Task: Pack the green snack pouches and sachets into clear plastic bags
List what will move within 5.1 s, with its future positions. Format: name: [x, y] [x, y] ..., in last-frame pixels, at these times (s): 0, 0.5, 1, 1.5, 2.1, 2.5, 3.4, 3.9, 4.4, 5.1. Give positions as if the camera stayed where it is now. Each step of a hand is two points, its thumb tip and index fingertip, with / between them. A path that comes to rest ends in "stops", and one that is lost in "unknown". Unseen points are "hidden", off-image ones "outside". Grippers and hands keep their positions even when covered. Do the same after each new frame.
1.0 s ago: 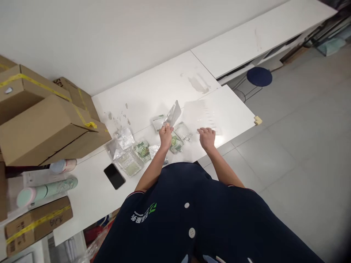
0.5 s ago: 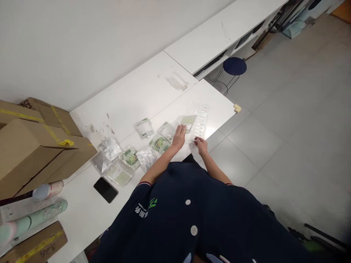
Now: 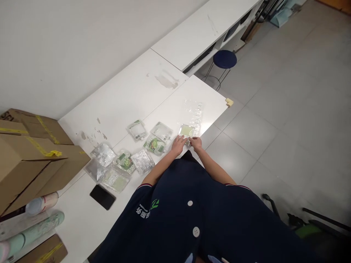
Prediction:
silver pouch with pale green label: [186, 131] [188, 130] [183, 137] [185, 137] [184, 142] [183, 142] [184, 134] [184, 134] [188, 135] [184, 126]
clear plastic bag: [192, 119] [189, 121] [188, 122] [190, 121] [187, 126] [185, 126] [185, 125] [183, 123] [186, 127] [184, 125]
left hand: [181, 144]/[187, 139] [179, 146]/[180, 140] [178, 145]/[180, 144] [177, 144]/[178, 145] [175, 147]/[178, 144] [175, 146]/[177, 146] [176, 133]/[175, 130] [180, 139]/[181, 130] [179, 139]/[182, 137] [177, 125]/[173, 120]
right hand: [188, 138]/[191, 138] [194, 129]/[193, 131] [188, 145]/[185, 140] [194, 147]/[187, 140] [195, 150]/[189, 145] [196, 150]/[188, 144] [191, 133]/[195, 136] [190, 129]/[193, 132] [197, 132]/[197, 125] [192, 129]/[193, 131]

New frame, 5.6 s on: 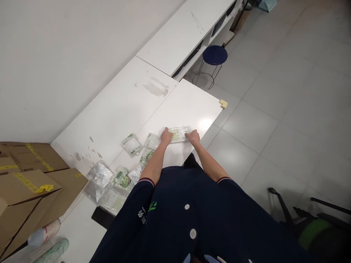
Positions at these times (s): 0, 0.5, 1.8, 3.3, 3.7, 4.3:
silver pouch with pale green label: [179, 134] [178, 135] [139, 169] [161, 164] [159, 167] [148, 173]
clear plastic bag: [179, 134] [178, 134] [140, 167] [163, 160] [163, 161] [154, 162]
silver pouch with pale green label: [135, 173] hidden [155, 178] [142, 172] [144, 170] [145, 172]
clear plastic bag: hidden hidden [147, 197] [137, 182] [140, 180] [142, 178]
left hand: [173, 133]/[169, 130] [179, 135]/[172, 122] [133, 187]/[135, 185] [143, 187]/[146, 181] [141, 191]/[141, 187] [143, 188]/[142, 189]
right hand: [186, 133]/[192, 132] [181, 134]/[186, 134] [139, 186]/[139, 180] [173, 156]/[175, 155] [173, 155]/[173, 155] [159, 150]/[161, 150]

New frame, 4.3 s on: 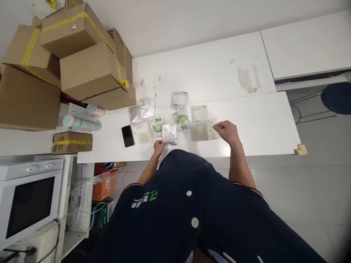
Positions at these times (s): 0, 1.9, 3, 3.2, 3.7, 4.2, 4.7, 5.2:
silver pouch with pale green label: [203, 131] [198, 146] stops
clear plastic bag: [205, 130] [212, 101] [214, 115] stops
silver pouch with pale green label: [170, 134] [170, 112] [177, 112] [172, 114] [168, 116] [165, 118] stops
silver pouch with pale green label: [143, 133] [143, 133] [143, 133] [143, 133] [143, 133] [143, 133] [147, 137] [149, 138]
white and green sachet: [180, 99] [180, 99] [180, 99] [180, 99] [180, 99] [180, 99] [178, 103] [173, 101]
clear plastic bag: [170, 134] [171, 112] [182, 109] [177, 107] [190, 109] [216, 96] stops
clear plastic bag: hidden hidden hidden hidden [141, 132] [141, 132] [147, 137] [149, 138]
left hand: [166, 141]/[164, 141] [173, 117]/[171, 116] [173, 109]/[171, 112] [163, 103]/[162, 107] [173, 103]/[172, 107] [153, 127]/[154, 127] [144, 130]/[142, 130] [141, 126]/[139, 127]
right hand: [215, 126]/[214, 128] [232, 93]/[229, 97] [194, 107]/[194, 111] [191, 105]/[192, 109] [200, 100]/[200, 103] [220, 94]/[228, 91] [185, 99]/[186, 98] [178, 97]/[180, 98]

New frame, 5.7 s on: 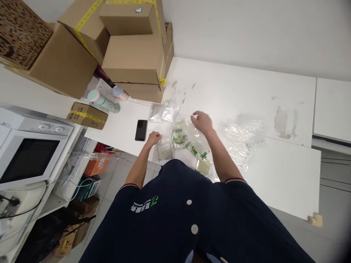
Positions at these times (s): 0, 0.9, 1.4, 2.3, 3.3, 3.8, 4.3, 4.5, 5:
silver pouch with pale green label: [206, 168] [206, 168] [206, 168] [206, 168] [206, 168] [206, 168] [208, 167] [200, 161] [193, 147]
silver pouch with pale green label: [165, 149] [168, 151] [168, 151] [168, 151] [168, 151] [168, 147] [164, 145] [157, 136] [176, 117]
green printed snack pouch: [179, 137] [179, 137] [180, 131] [180, 133] [180, 133] [180, 133] [180, 133] [180, 133] [184, 129]
green printed snack pouch: [199, 151] [199, 151] [199, 151] [199, 151] [199, 151] [199, 151] [199, 151] [199, 151] [197, 139]
white and green sachet: [189, 131] [202, 119] [208, 114] stops
silver foil pouch: [171, 112] [171, 112] [171, 112] [171, 108] [185, 107] [195, 106] stops
silver foil pouch: [156, 113] [156, 113] [156, 113] [154, 112] [170, 113] [181, 114] stops
clear plastic bag: [190, 131] [205, 134] [221, 129] [240, 123] [240, 123] [240, 123] hidden hidden hidden
clear plastic bag: [165, 148] [160, 123] hidden hidden hidden hidden hidden hidden hidden
clear plastic bag: hidden hidden [163, 111] [165, 107] [192, 110] [284, 133] [254, 142] stops
left hand: [161, 137]/[161, 138] [148, 118]/[149, 120] [171, 126]/[172, 127] [155, 116]/[154, 120] [190, 120]/[187, 124] [174, 153]/[171, 147] [172, 154]/[163, 141] [165, 143]/[155, 133] [179, 127]/[172, 118]
right hand: [193, 118]/[192, 114] [212, 117]/[209, 115] unknown

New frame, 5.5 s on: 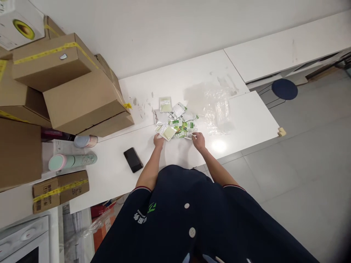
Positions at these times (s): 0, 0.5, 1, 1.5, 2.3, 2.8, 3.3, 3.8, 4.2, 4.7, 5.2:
silver pouch with pale green label: [167, 132] [166, 132] [159, 143] [141, 168] [168, 156] [171, 158] [170, 159] [170, 159] [167, 157] [164, 162] [159, 157]
clear plastic bag: [222, 111] [223, 106] [217, 106] [159, 146] [166, 150] [166, 150] [166, 150] [166, 151] [165, 155] [160, 157] [158, 158]
left hand: [163, 138]/[159, 134] [167, 137]/[165, 138] [158, 147]/[156, 150] [142, 178]/[140, 182] [161, 155]/[162, 155] [165, 156]/[166, 157] [163, 158]/[163, 155] [170, 171]/[169, 162] [162, 164]/[161, 164] [158, 161]/[152, 162] [152, 162]/[154, 163]
right hand: [195, 134]/[195, 131] [227, 116]/[225, 117] [220, 103]/[216, 101] [166, 159]/[163, 159] [183, 159]/[182, 158] [183, 163]/[177, 157] [183, 167]/[176, 159] [180, 163]/[175, 160] [174, 154]/[174, 153] [174, 163]/[166, 157] [169, 152]/[166, 154]

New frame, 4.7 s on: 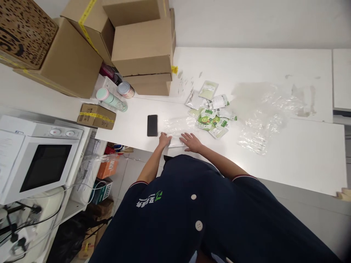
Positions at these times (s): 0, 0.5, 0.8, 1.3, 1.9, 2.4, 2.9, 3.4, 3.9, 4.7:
silver pouch with pale green label: [176, 142] [174, 135] [172, 130] [171, 131] [177, 134] [179, 132] [179, 117] [172, 113] [171, 109] [175, 109]
clear plastic bag: [177, 131] [175, 130] [172, 129] [173, 128] [178, 131] [179, 132] [180, 117] [172, 113] [171, 108] [175, 109]
clear plastic bag: hidden hidden hidden hidden hidden hidden hidden [265, 119] [265, 118] [208, 133]
left hand: [172, 137]/[166, 135] [167, 133]/[168, 136] [164, 133]/[164, 137] [164, 137]/[163, 138] [179, 132]/[177, 127] [180, 132]/[179, 128] [179, 123]/[182, 128] [169, 116]/[168, 116] [167, 111]/[162, 106] [190, 133]/[190, 134]
right hand: [185, 147]/[181, 138] [186, 134]/[182, 135] [180, 124]/[179, 122] [177, 140]/[175, 135] [181, 131]/[180, 123] [181, 132]/[180, 131] [184, 120]/[185, 121] [180, 116]/[181, 117] [232, 127]/[232, 127] [205, 145]/[200, 144]

